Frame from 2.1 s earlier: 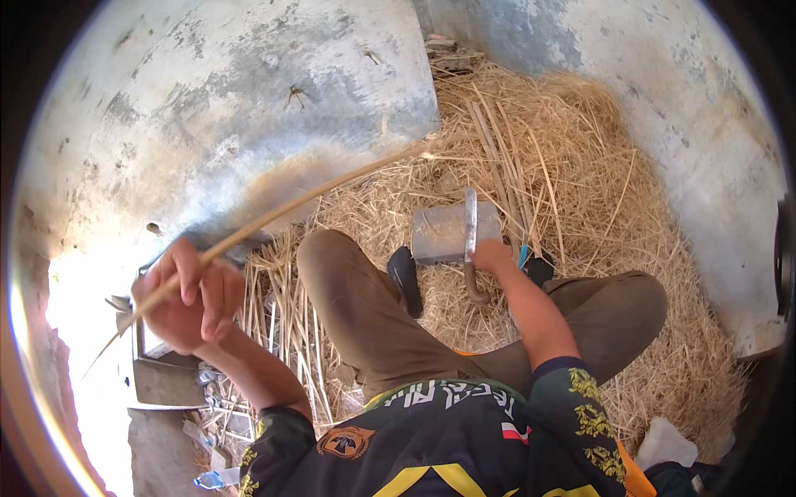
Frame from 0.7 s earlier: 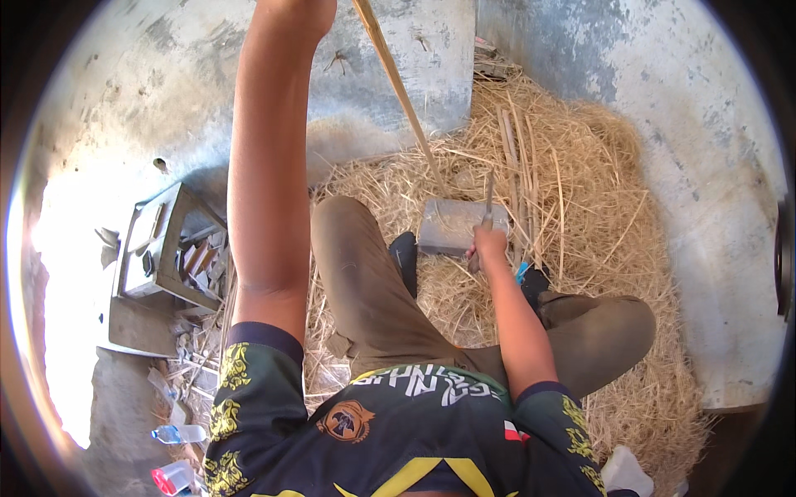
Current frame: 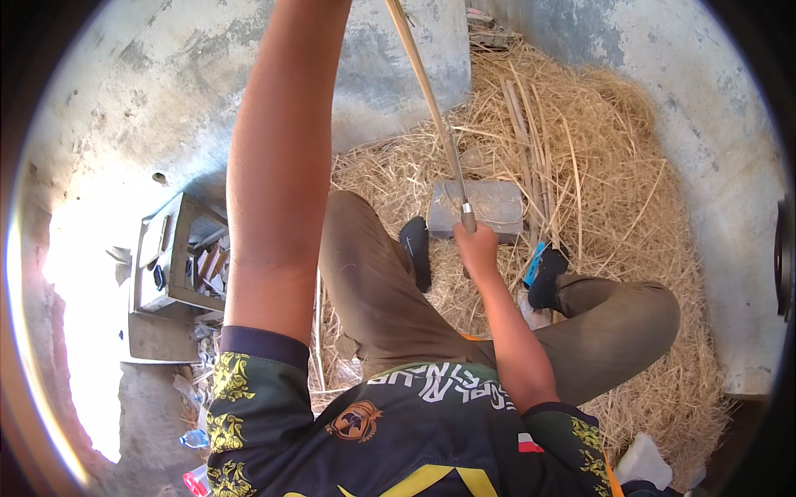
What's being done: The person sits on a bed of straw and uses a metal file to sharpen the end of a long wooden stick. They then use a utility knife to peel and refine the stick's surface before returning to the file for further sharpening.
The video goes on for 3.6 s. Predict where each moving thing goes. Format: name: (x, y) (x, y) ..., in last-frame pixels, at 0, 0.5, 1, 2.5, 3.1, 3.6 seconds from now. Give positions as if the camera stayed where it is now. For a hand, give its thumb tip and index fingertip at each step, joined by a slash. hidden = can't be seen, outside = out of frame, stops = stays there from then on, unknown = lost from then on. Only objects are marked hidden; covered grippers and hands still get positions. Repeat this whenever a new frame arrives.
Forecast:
long thin bamboo stick: (422, 75) (415, 79) (410, 80) (391, 55) (379, 58) (371, 61)
large knife with wooden handle: (461, 189) (448, 159) (460, 178) (449, 175) (468, 174) (456, 166)
right hand: (458, 224)/(462, 237) (445, 211)/(450, 224) (457, 215)/(461, 228) (454, 216)/(458, 228) (463, 213)/(466, 230) (464, 217)/(469, 230)

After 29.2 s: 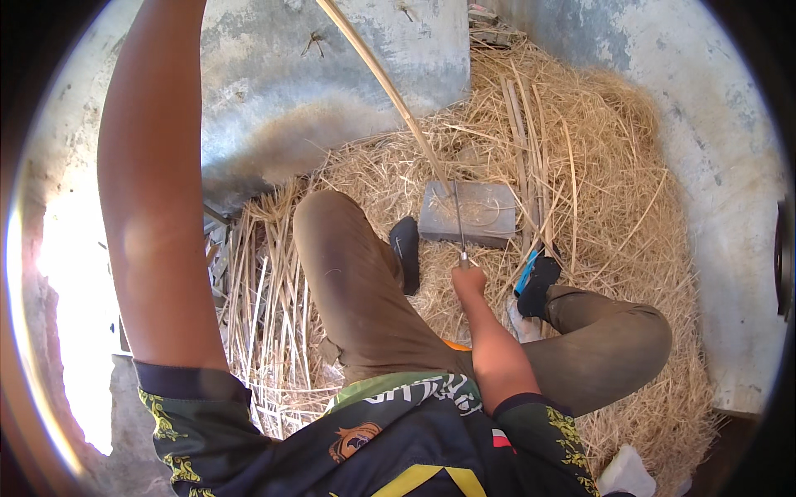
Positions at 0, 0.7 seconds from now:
large knife with wooden handle: (460, 232) (484, 206)
right hand: (459, 267)/(462, 275) (475, 238)/(488, 242)

